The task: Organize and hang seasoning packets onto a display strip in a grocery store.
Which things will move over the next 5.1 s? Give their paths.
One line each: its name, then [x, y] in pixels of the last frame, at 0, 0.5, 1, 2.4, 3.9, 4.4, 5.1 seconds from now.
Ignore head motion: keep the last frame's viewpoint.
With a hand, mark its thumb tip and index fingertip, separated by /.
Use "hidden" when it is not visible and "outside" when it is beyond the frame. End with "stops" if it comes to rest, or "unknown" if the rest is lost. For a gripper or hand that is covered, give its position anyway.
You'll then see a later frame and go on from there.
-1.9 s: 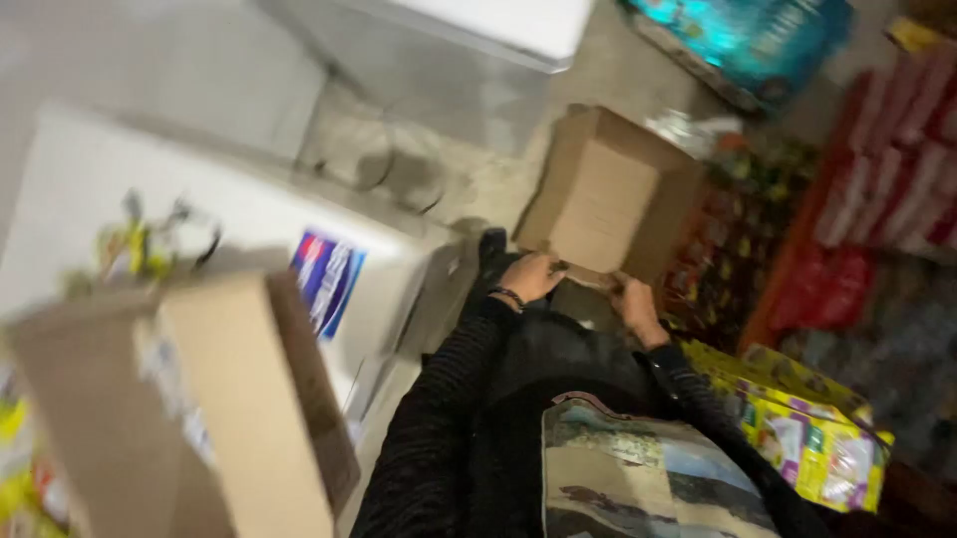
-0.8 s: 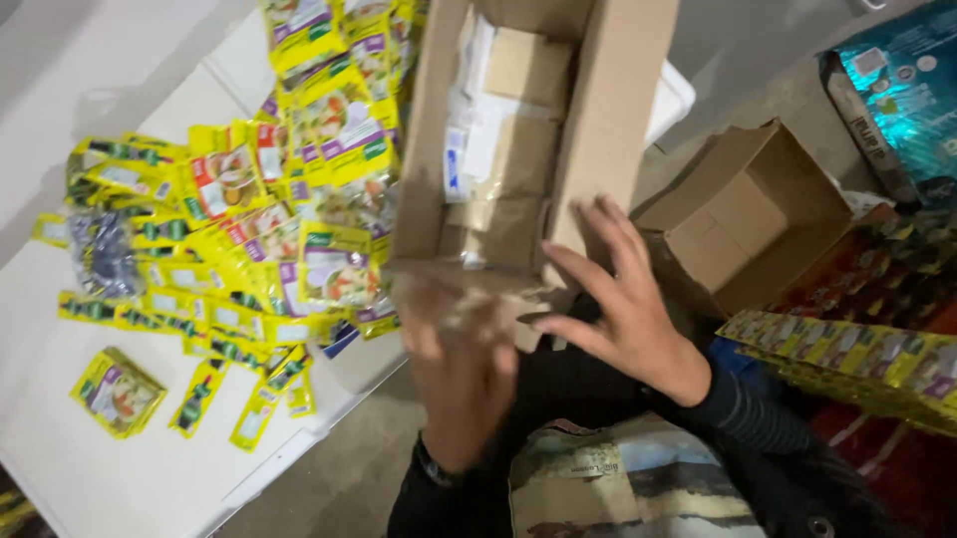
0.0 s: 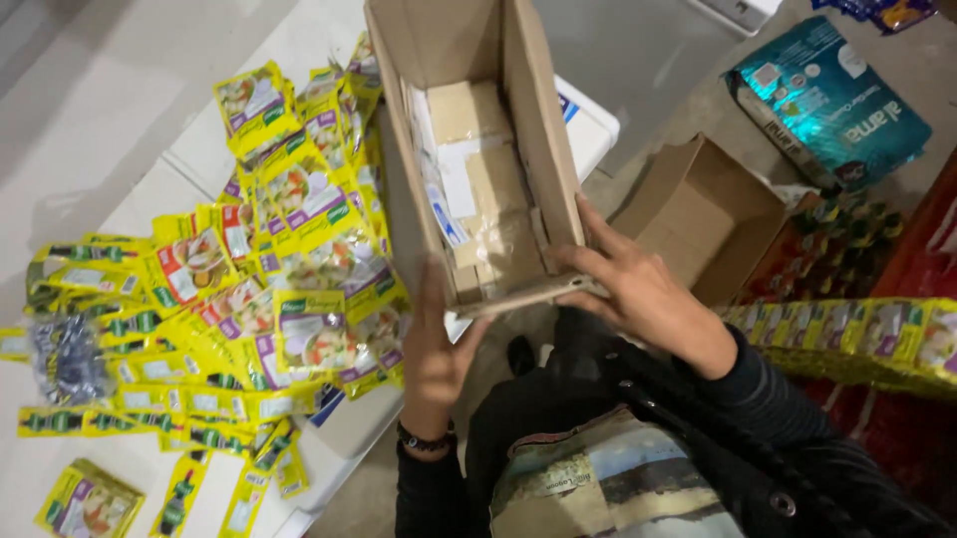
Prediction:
long narrow cardboard box: [478, 164] [554, 75] outside hidden hidden hidden hidden
knotted black string loop: [436, 39] [436, 39] [436, 39] [462, 126] [566, 283] [516, 243] [450, 167]
left hand: [483, 313]/[422, 264] [586, 204]/[571, 188] [741, 22]/outside [455, 196]/[433, 178] [520, 259]/[525, 270] [245, 169]/[236, 174] [263, 183]/[228, 178]
right hand: [563, 298]/[562, 261] [668, 183]/[694, 173] [811, 13]/outside [498, 176]/[502, 167] [601, 297]/[601, 302] [568, 242]/[558, 247] [475, 172]/[512, 137]

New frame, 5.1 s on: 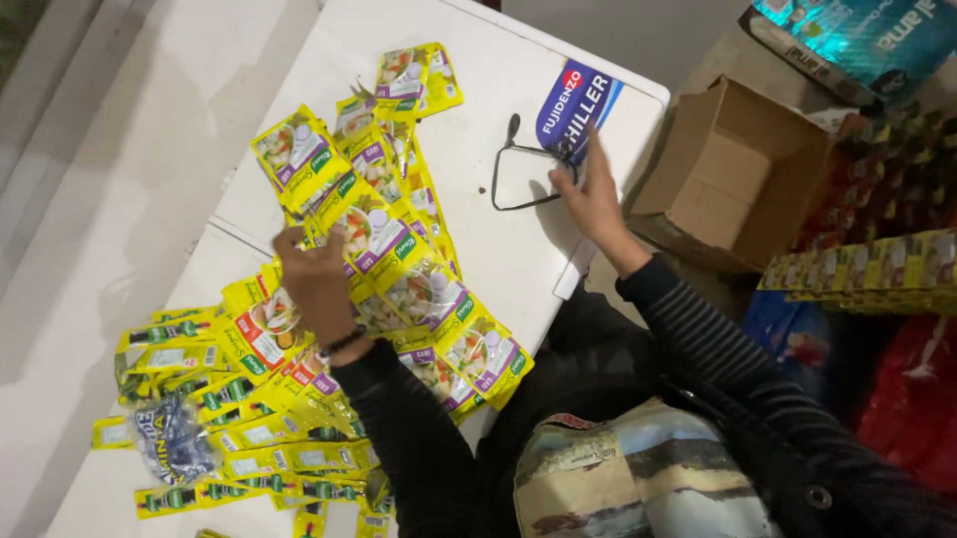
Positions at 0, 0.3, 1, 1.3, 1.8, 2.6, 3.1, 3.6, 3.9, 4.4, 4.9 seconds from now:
strip of yellow Knorr seasoning packets: [386, 251] [391, 249] [404, 277] [423, 263] [346, 224] [440, 317] [349, 281] [553, 291] [599, 352] [584, 270] [622, 318]
left hand: [337, 228]/[301, 230] [363, 233]/[321, 227] [372, 324]/[408, 277] [267, 226]/[285, 183] [99, 223]/[50, 167] [446, 329]/[457, 296] [221, 273]/[220, 228] [596, 380]/[605, 353] [557, 376]/[601, 330] [587, 296]/[597, 281] [523, 201]/[517, 193]
right hand: [551, 172]/[583, 127] [520, 231]/[516, 196] [532, 358]/[497, 335] [611, 339]/[579, 314] [613, 316]/[596, 293] [576, 378]/[563, 373] [568, 351]/[556, 339] [685, 318]/[599, 293] [636, 359]/[606, 341] [640, 346]/[622, 332] [647, 323]/[634, 296]

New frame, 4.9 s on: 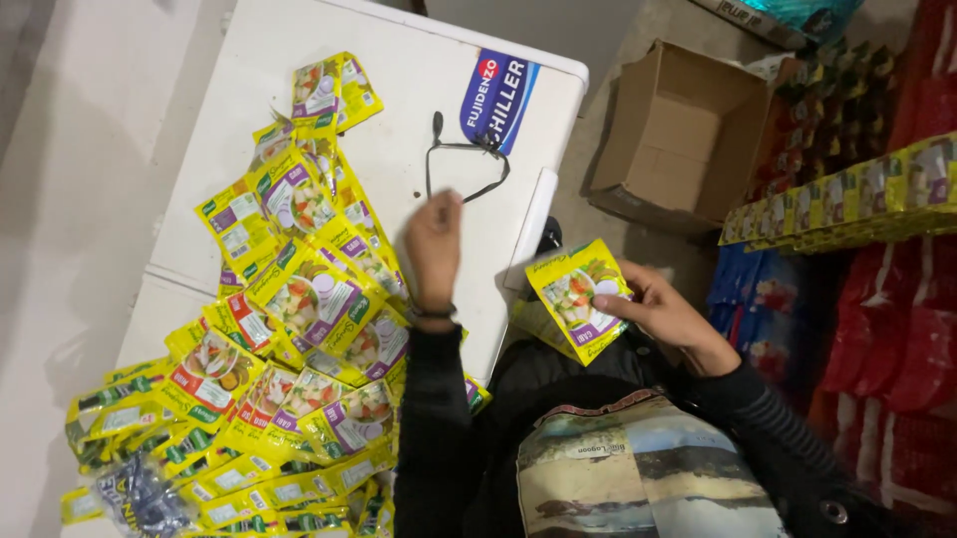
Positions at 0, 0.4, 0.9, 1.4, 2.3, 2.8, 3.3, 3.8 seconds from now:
knotted black string loop: [467, 167] [475, 162] [506, 235] [613, 287] [581, 270] [580, 272] [581, 265] [581, 259]
strip of yellow Knorr seasoning packets: [580, 299] [574, 304] [574, 295] [592, 285] [569, 255] [542, 214] [581, 143] [513, 190]
left hand: [460, 200]/[454, 193] [444, 152]/[433, 150] [503, 243]/[496, 239] [572, 328]/[572, 313] [554, 289]/[557, 289] [536, 247]/[535, 250] [561, 201]/[560, 196] [481, 154]/[496, 169]
right hand: [597, 303]/[583, 277] [601, 313]/[585, 292] [600, 305]/[583, 285] [601, 285]/[598, 269] [599, 284]/[623, 253] [582, 305]/[589, 274] [590, 306]/[617, 292] [601, 304]/[609, 291]

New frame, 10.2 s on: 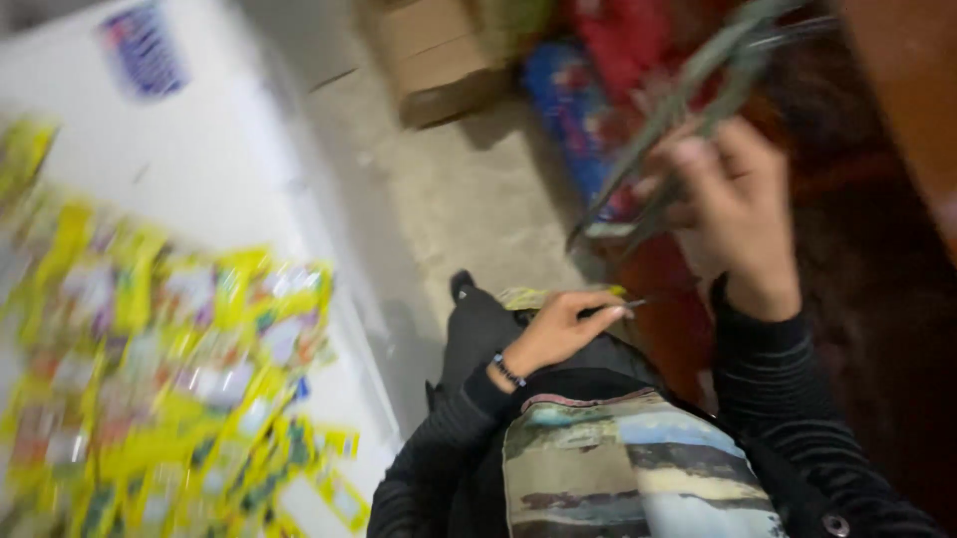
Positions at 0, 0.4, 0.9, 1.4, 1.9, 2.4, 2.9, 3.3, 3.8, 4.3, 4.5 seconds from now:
knotted black string loop: [636, 303] [632, 288] [627, 267] [622, 244] [730, 213] [878, 191] [923, 149] [902, 153] [822, 187] [844, 196] [846, 201]
strip of yellow Knorr seasoning packets: [546, 299] [466, 317] [467, 283] [594, 244] [725, 236] [819, 242] [855, 191] [841, 180] [750, 222] [739, 225] [733, 229]
bunch of dark string loops: [688, 120] [264, 203] [217, 175] stops
left hand: [618, 313]/[622, 310] [549, 306]/[556, 295] [539, 290]/[549, 292] [579, 225]/[587, 231] [699, 219]/[706, 208] [833, 192]/[834, 182] [886, 139]/[887, 128] [851, 155]/[845, 130] [745, 202]/[738, 177] [711, 203]/[719, 191] [688, 222]/[704, 209]
right hand: [682, 144]/[666, 154] [201, 221]/[241, 221] [499, 198]/[481, 208] [628, 265]/[624, 251] [753, 244]/[757, 234] [882, 224]/[913, 203] [941, 173]/outside [906, 182]/[929, 161] [733, 253]/[741, 255] [716, 252]/[721, 251] [710, 255]/[718, 248]

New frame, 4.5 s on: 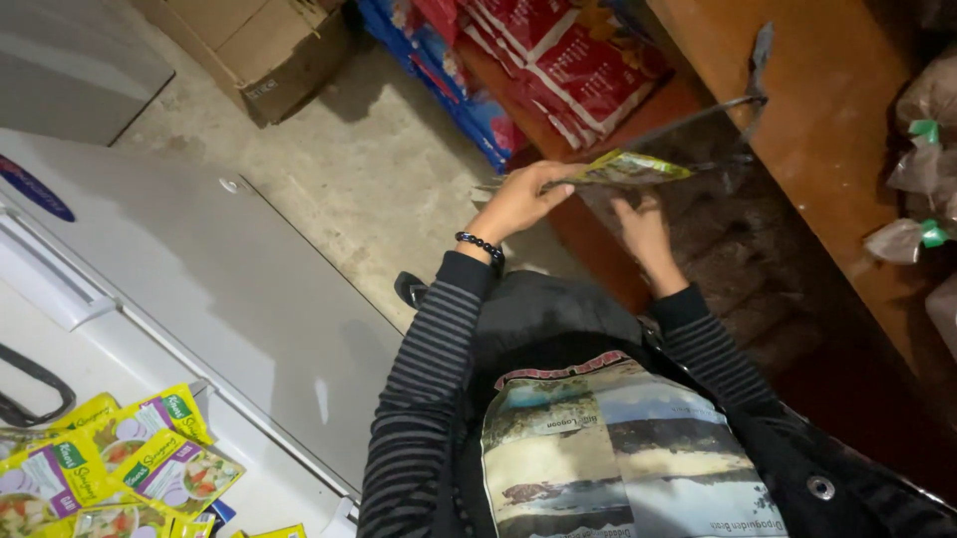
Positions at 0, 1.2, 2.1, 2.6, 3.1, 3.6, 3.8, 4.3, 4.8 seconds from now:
knotted black string loop: [725, 123] [710, 116] [707, 104] [698, 107] [722, 112] [722, 112] [727, 112] [685, 103] [688, 101]
strip of yellow Knorr seasoning packets: [625, 170] [639, 209] [634, 216] [646, 228] [661, 214] [650, 217] [653, 217] [605, 216] [624, 201]
left hand: [571, 188]/[584, 167] [599, 239]/[598, 224] [581, 169]/[597, 169] [597, 185]/[593, 189] [615, 203]/[612, 198] [634, 214]/[640, 199] [634, 221]/[634, 197] [594, 200]/[611, 198] [581, 202]/[574, 190]
right hand: [613, 197]/[621, 183] [635, 261]/[642, 248] [662, 243]/[654, 218] [681, 234]/[674, 212] [692, 219]/[689, 194] [682, 228]/[673, 201] [696, 221]/[686, 196] [635, 242]/[629, 214] [661, 205]/[657, 192]

